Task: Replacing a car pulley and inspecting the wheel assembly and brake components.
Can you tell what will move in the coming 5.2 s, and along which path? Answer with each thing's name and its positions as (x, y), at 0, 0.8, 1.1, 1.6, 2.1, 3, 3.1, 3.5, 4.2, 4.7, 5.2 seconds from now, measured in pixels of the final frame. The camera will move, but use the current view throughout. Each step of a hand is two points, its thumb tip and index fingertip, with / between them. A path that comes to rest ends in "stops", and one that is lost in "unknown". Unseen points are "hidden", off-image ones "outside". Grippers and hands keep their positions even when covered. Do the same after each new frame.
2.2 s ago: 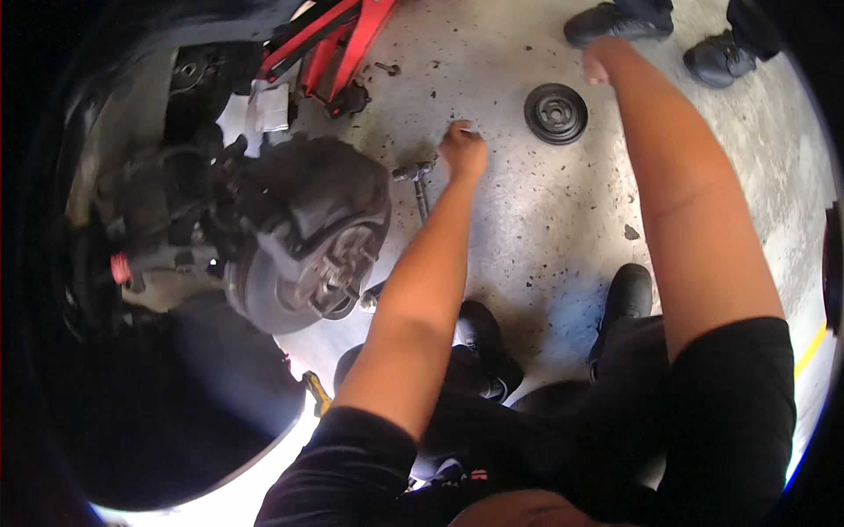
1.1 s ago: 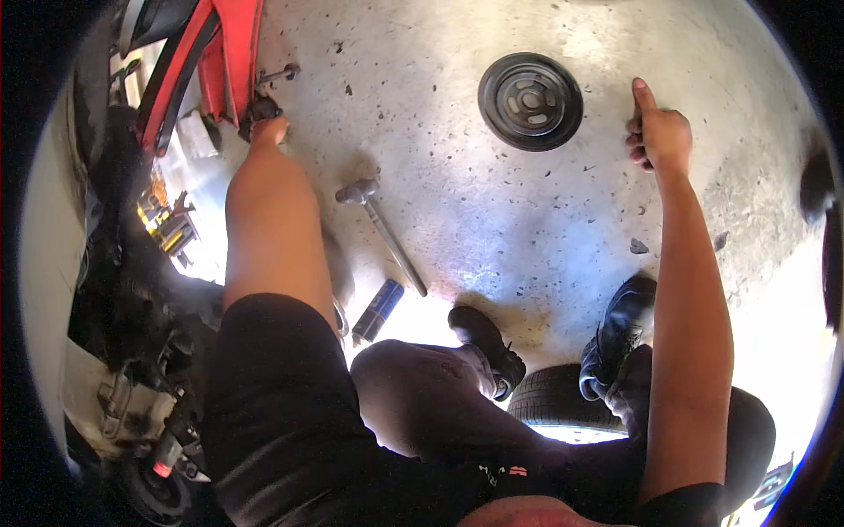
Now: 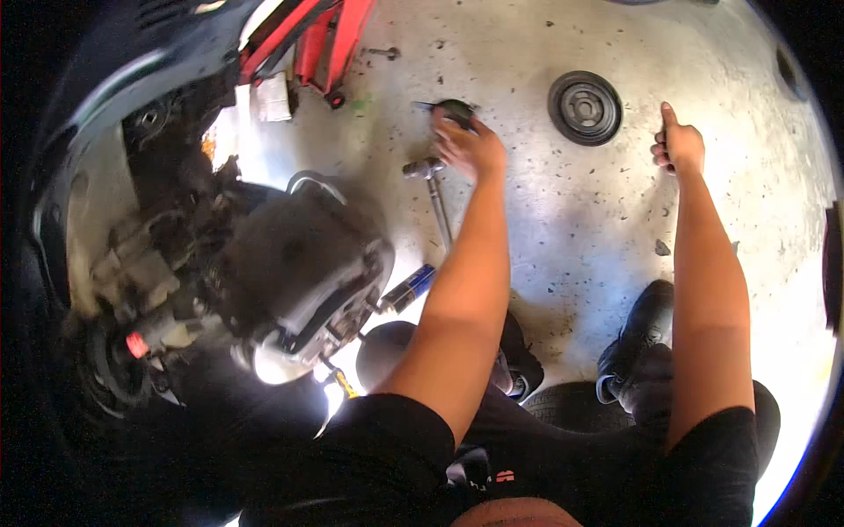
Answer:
black plastic timing cover with round hole: (455, 112) (526, 227) (526, 227) (526, 227) (526, 227) (526, 227) (526, 227) (526, 227) (526, 227) (531, 225) (236, 129)
left hand: (476, 123)/(441, 110) (483, 361)/(487, 307) (210, 349)/(188, 335) (255, 340)/(235, 310) (272, 335)/(244, 307) (268, 340)/(243, 311) (271, 339)/(246, 310) (258, 336)/(234, 312) (231, 324)/(220, 306) (244, 329)/(237, 323) (246, 329)/(235, 318)
right hand: (665, 106)/(661, 142) (468, 47)/(487, 37) (250, 134)/(265, 121) (202, 77)/(217, 79) (211, 82)/(209, 69) (187, 89)/(178, 80) (189, 89)/(179, 84) (276, 86)/(280, 74) (593, 219)/(583, 209) (552, 242)/(524, 203) (238, 147)/(245, 105)

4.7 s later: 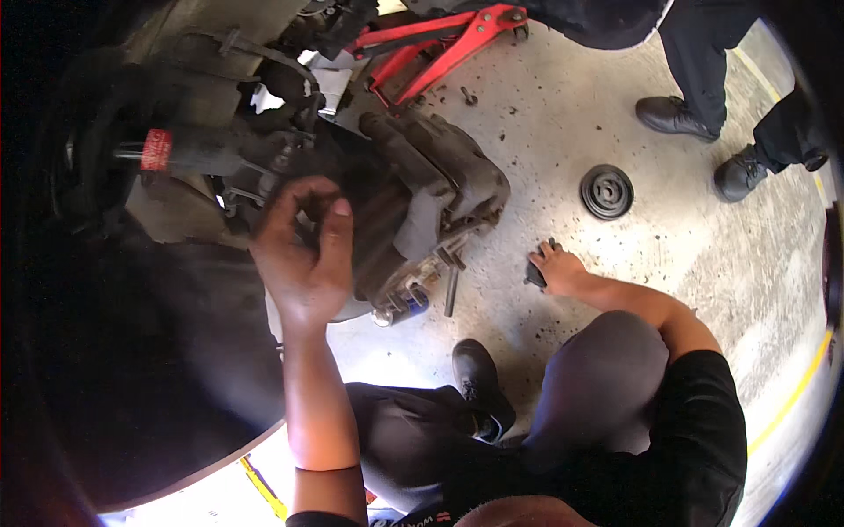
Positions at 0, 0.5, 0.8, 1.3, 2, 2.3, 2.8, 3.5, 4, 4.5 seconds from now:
black plastic timing cover with round hole: (539, 269) (423, 55) (333, 36) hidden hidden hidden hidden (343, 24) (306, 11) (316, 15)
left hand: (336, 202)/(328, 194) (335, 205)/(324, 189) (346, 219)/(330, 207) (371, 227)/(340, 217) (375, 236)/(339, 224) (355, 229)/(331, 214) (320, 210)/(302, 201) (331, 36)/(314, 54) (307, 13)/(273, 32) (285, 13)/(281, 18)
right hand: (548, 291)/(533, 253) (415, 67)/(414, 49) (340, 43)/(341, 14) (317, 17)/outside (335, 10)/outside (337, 2)/outside (507, 135)/(489, 122) (583, 287)/(579, 274) (600, 271)/(598, 262) (595, 267)/(593, 260)

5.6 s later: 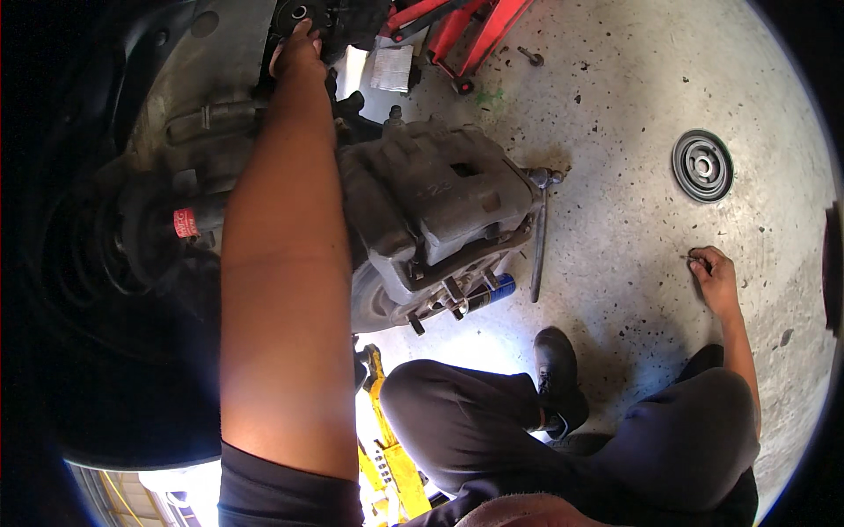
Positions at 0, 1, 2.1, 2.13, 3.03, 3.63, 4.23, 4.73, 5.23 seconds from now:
black plastic timing cover with round hole: (299, 16) (309, 24) (357, 21) (357, 21) (363, 22) (409, 33) (429, 27) (274, 463) (306, 418)
small metal bolt: (687, 257) (686, 256) (688, 255) (688, 255) (686, 256) (687, 256) (689, 257) hidden (354, 209)
left hand: (306, 23)/(292, 38) (310, 24)/(287, 34) (357, 27)/(336, 29) (360, 28)/(337, 27) (357, 28)/(348, 7) (407, 45)/(405, 46) (404, 45)/(420, 6) (267, 475)/(176, 426) (298, 422)/(248, 360)

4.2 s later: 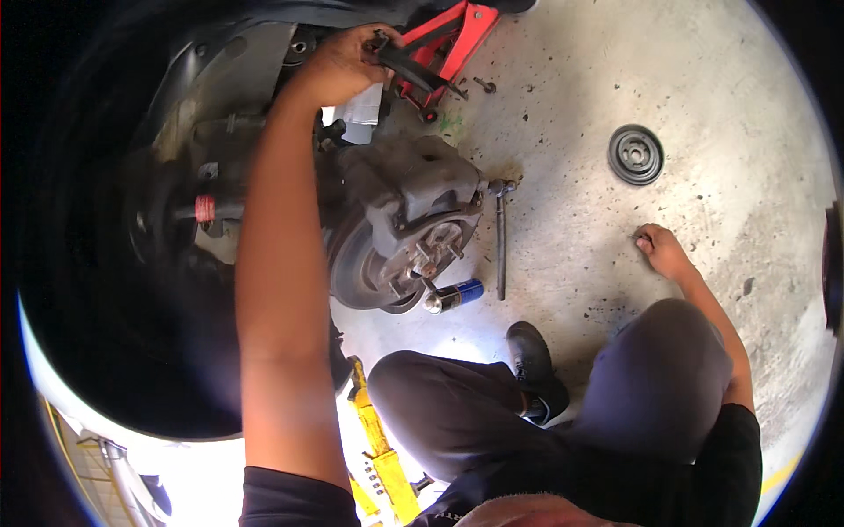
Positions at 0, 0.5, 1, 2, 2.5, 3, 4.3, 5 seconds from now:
black plastic timing cover with round hole: (406, 65) (304, 319) (318, 331) (297, 214) (279, 128) (347, 50) (307, 47) (302, 47)
small metal bolt: (636, 236) (475, 138) (380, 146) (358, 186) (412, 141) hidden hidden hidden
left hand: (388, 78)/(400, 49) (303, 313)/(251, 249) (313, 330)/(280, 272) (306, 247)/(324, 219) (294, 138)/(309, 139) (343, 53)/(344, 65) (303, 50)/(304, 54) (295, 53)/(296, 55)
right hand: (643, 238)/(643, 231) (496, 174)/(473, 108) (377, 154)/(378, 115) (361, 202)/(362, 176) (422, 149)/(422, 128) (685, 286)/(683, 291) (669, 286)/(666, 283) (666, 285)/(664, 282)

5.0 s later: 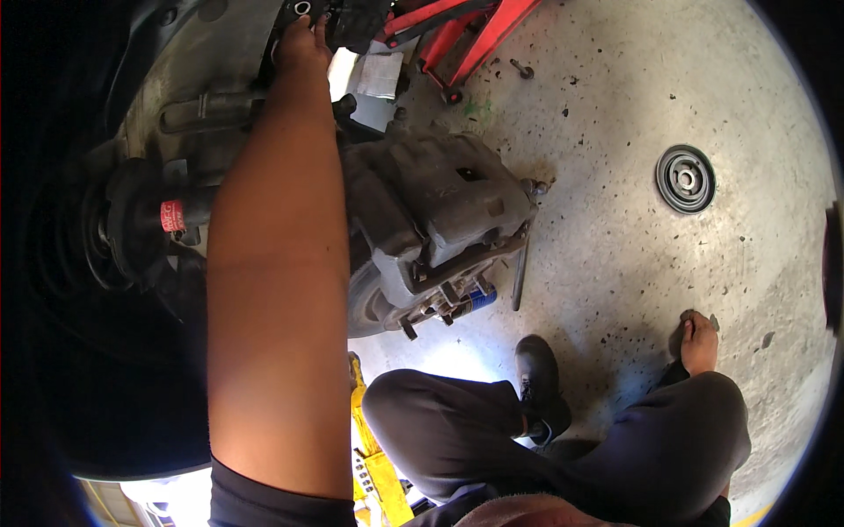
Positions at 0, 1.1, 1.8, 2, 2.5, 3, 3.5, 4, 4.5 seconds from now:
black plastic timing cover with round hole: (306, 12) (312, 10) (296, 11) (301, 11) (294, 9) (364, 18) (301, 10) (335, 2) (315, 3)
left hand: (297, 18)/(299, 21) (303, 13)/(310, 15) (279, 0)/outside (281, 1)/outside outside/(289, 9) outside/(284, 9) outside/(285, 4) (287, 7)/(306, 6) (287, 4)/(305, 13)

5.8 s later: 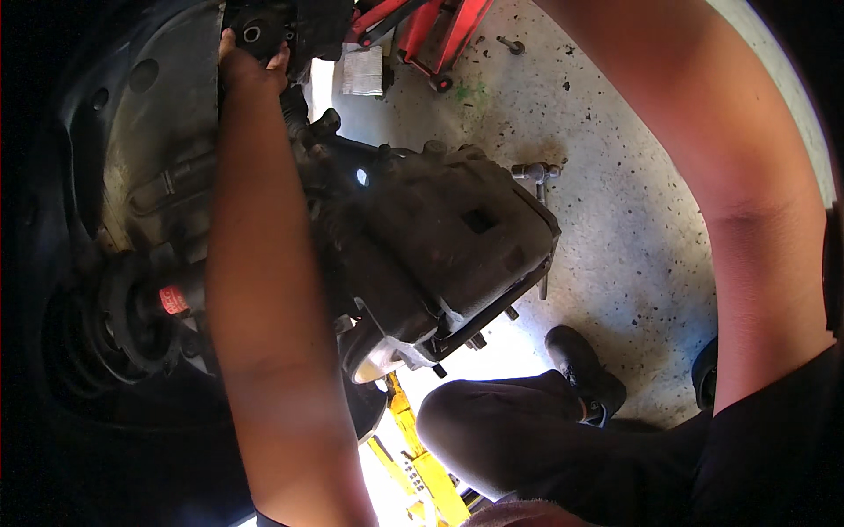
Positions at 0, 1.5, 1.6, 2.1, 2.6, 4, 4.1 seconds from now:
black plastic timing cover with round hole: (256, 34) (242, 60) (274, 46) hidden hidden (252, 47) (258, 46)
left hand: (225, 32)/(245, 35) (216, 53)/(225, 55) (215, 47)/(239, 51) (226, 38)/(262, 33) (223, 43)/(256, 45) (252, 49)/(240, 48) (251, 54)/(240, 51)
right hand: outside (296, 40)/(301, 36) (302, 37)/(305, 32) (300, 38)/(304, 29) (297, 41)/(303, 29) (286, 34)/(288, 29) (287, 38)/(290, 32)

